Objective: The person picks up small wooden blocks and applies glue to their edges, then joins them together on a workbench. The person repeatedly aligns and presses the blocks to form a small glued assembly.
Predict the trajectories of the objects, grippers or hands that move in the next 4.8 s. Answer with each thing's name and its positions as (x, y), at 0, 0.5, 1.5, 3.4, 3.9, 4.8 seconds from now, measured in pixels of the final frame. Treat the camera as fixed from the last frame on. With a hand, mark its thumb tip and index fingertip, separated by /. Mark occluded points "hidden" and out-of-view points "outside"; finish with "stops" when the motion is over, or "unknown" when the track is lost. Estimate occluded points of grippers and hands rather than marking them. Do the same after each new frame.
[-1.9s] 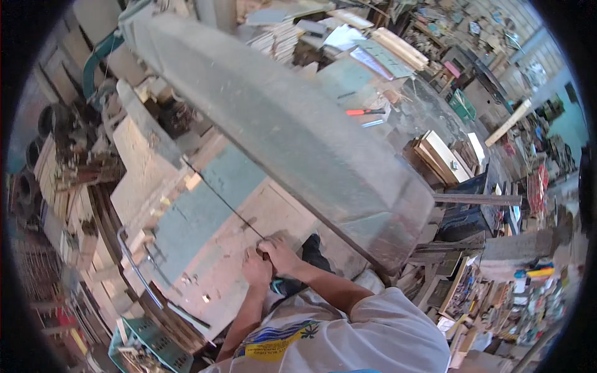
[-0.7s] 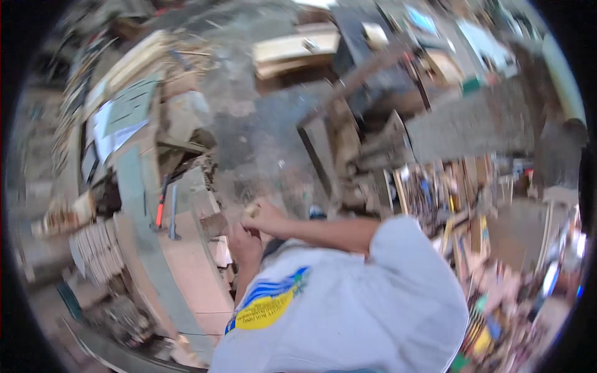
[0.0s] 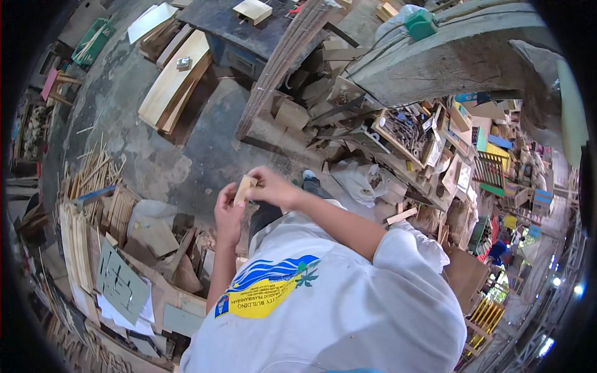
small wooden blocks: (244, 189) (263, 219) (376, 294) (321, 322) (343, 326) hidden
small white glue bottle: hidden hidden (359, 209) (356, 246) (326, 253) (174, 207)
left hand: (243, 201)/(235, 183) (254, 228)/(240, 219) (363, 279)/(348, 280) (314, 320)/(310, 318) (307, 280)/(302, 271) (166, 197)/(168, 192)
right hand: (247, 194)/(249, 178) (380, 120)/(376, 110) (364, 210)/(355, 205) (362, 249)/(352, 246) (331, 256)/(320, 247) (310, 206)/(307, 202)

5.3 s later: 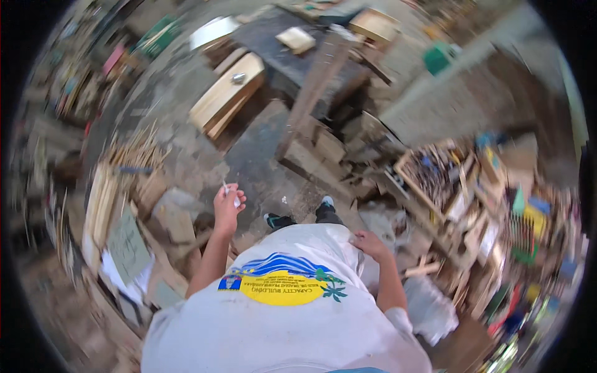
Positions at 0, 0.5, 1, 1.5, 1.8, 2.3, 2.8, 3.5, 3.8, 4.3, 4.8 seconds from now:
small white glue bottle: (233, 198) (219, 207) (143, 181) (107, 140) (81, 131) (62, 107) (60, 115) (54, 146) (52, 158) (51, 175) (50, 164)
left hand: (233, 187)/(236, 187) (209, 200)/(213, 196) (135, 177)/(141, 172) (103, 137)/(107, 133) (77, 133)/(80, 129) (59, 111)/(61, 107) (58, 119)/(60, 115) (50, 131)/(52, 129) (51, 161)/(53, 158) (50, 179)/(51, 177) (51, 164)/(52, 165)
right hand: (353, 237)/(352, 237) (322, 164)/(325, 164) (258, 147)/(259, 152) (175, 108)/(179, 110) (134, 76)/(135, 78) (135, 73)/(135, 75) (109, 67)/(110, 68) (77, 97)/(79, 97) (61, 124)/(62, 124) (38, 186)/(40, 188) (54, 210)/(56, 213)

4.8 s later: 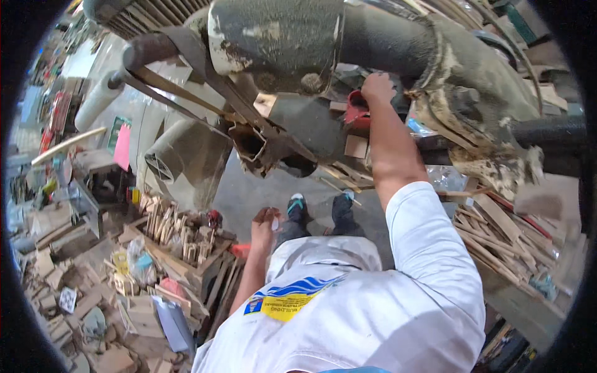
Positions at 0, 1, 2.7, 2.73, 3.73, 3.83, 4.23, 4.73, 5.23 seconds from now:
small white glue bottle: (275, 223) hidden (324, 181) (325, 183) (344, 205) (343, 203) hidden hidden hidden
yellow utility knife: (364, 124) (357, 168) (362, 172) (361, 176) (351, 206) (350, 205) (355, 177) (352, 163) (345, 171)
left hand: (273, 210)/(279, 211) (345, 151)/(339, 149) (326, 167)/(327, 170) (325, 168)/(328, 171) (341, 194)/(344, 198) (338, 192)/(342, 194) (339, 158)/(340, 151) stops
right hand: (369, 80)/(373, 77) (354, 177)/(354, 178) (350, 175)/(353, 171) (349, 177)/(352, 175) (342, 209)/(342, 206) (341, 208)/(341, 206) (352, 183)/(358, 169) (348, 176)/(354, 161) (347, 173)/(353, 158)

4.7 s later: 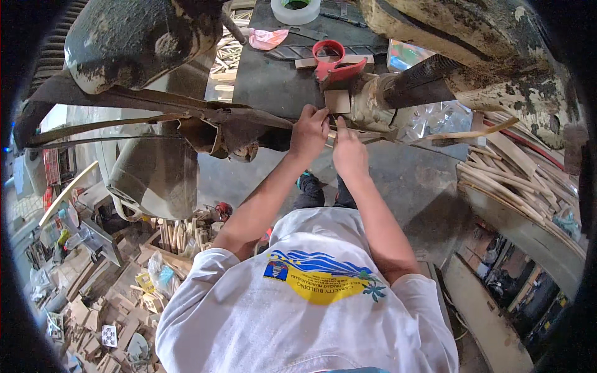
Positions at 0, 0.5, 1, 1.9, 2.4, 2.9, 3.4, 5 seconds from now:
small white glue bottle: hidden hidden (328, 157) (293, 177) (229, 229) (226, 272) (147, 243) (94, 58)
yellow utility knife: (337, 122) (330, 132) (342, 156) (341, 139) (317, 109) hidden hidden hidden
left hand: (327, 119)/(327, 110) (326, 120)/(323, 110) (328, 142)/(335, 143) (300, 179)/(294, 171) (236, 226)/(232, 225) (228, 264)/(230, 262) (151, 236)/(152, 235) (99, 60)/(99, 61)
right hand: (338, 137)/(342, 119) (336, 134)/(339, 116) (329, 160)/(333, 155) (342, 150)/(341, 153) (318, 117)/(314, 121) (324, 78)/(315, 73) (270, 67)/(274, 60) (150, 34)/(155, 34)

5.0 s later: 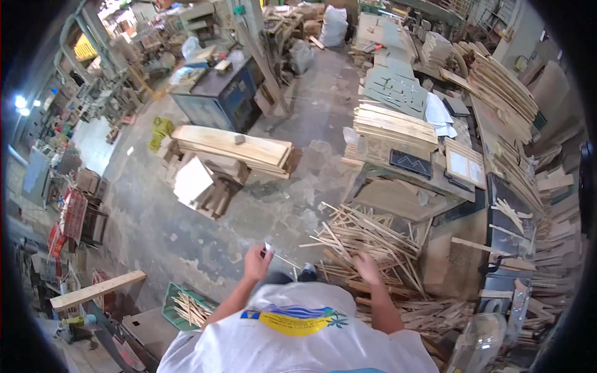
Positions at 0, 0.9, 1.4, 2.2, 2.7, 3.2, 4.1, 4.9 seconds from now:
small white glue bottle: (268, 249) (349, 67) (403, 71) (400, 63) stops
left hand: (271, 253)/(267, 250) (324, 78)/(327, 72) (273, 93)/(270, 95) (306, 49)/(303, 52) (305, 49)/(306, 57) (315, 43)/(315, 50) (296, 46)/(294, 45) (327, 26)/(325, 30)
right hand: (355, 257)/(355, 256) (346, 76)/(348, 77) (403, 77)/(406, 80) (357, 85)/(355, 91) (354, 43)/(353, 48) (340, 43)/(344, 47) (341, 51)/(343, 54) (332, 27)/(334, 30)

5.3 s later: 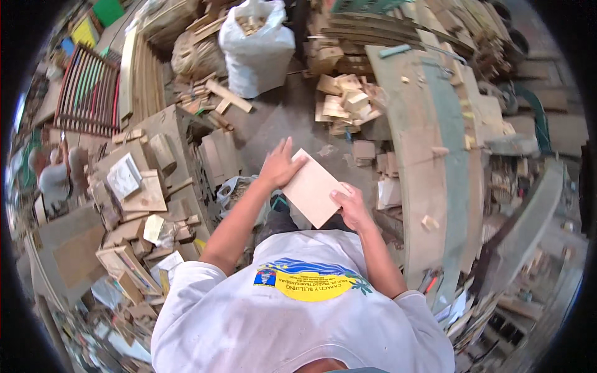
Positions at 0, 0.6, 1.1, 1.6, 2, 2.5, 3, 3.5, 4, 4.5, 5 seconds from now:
small wooden blocks: (430, 224) (430, 224) (430, 224) (415, 215) (420, 266) (415, 262) (412, 265) (412, 266) (412, 266) (415, 264) (420, 267)
thin rectangular plywood board: (314, 188) (366, 244) (410, 259) (406, 246) (421, 253) stops
left hand: (300, 156)/(288, 141) (372, 224)/(369, 229) (424, 235)/(411, 237) (408, 213)/(417, 204) (413, 259)/(417, 255) (412, 260)/(414, 246) (411, 264)/(407, 255) (411, 265)/(408, 257) (409, 264)/(407, 256) (412, 264)/(408, 256) (417, 261)/(411, 258)
right hand: (332, 191)/(328, 185) (383, 247)/(406, 245) (410, 282)/(403, 278) (402, 264)/(396, 267) (415, 269)/(417, 266) (406, 267)/(414, 265) (404, 270)/(411, 265) (403, 270)/(412, 266) (403, 269)/(411, 266) (412, 267)/(409, 265) (418, 267)/(420, 267)

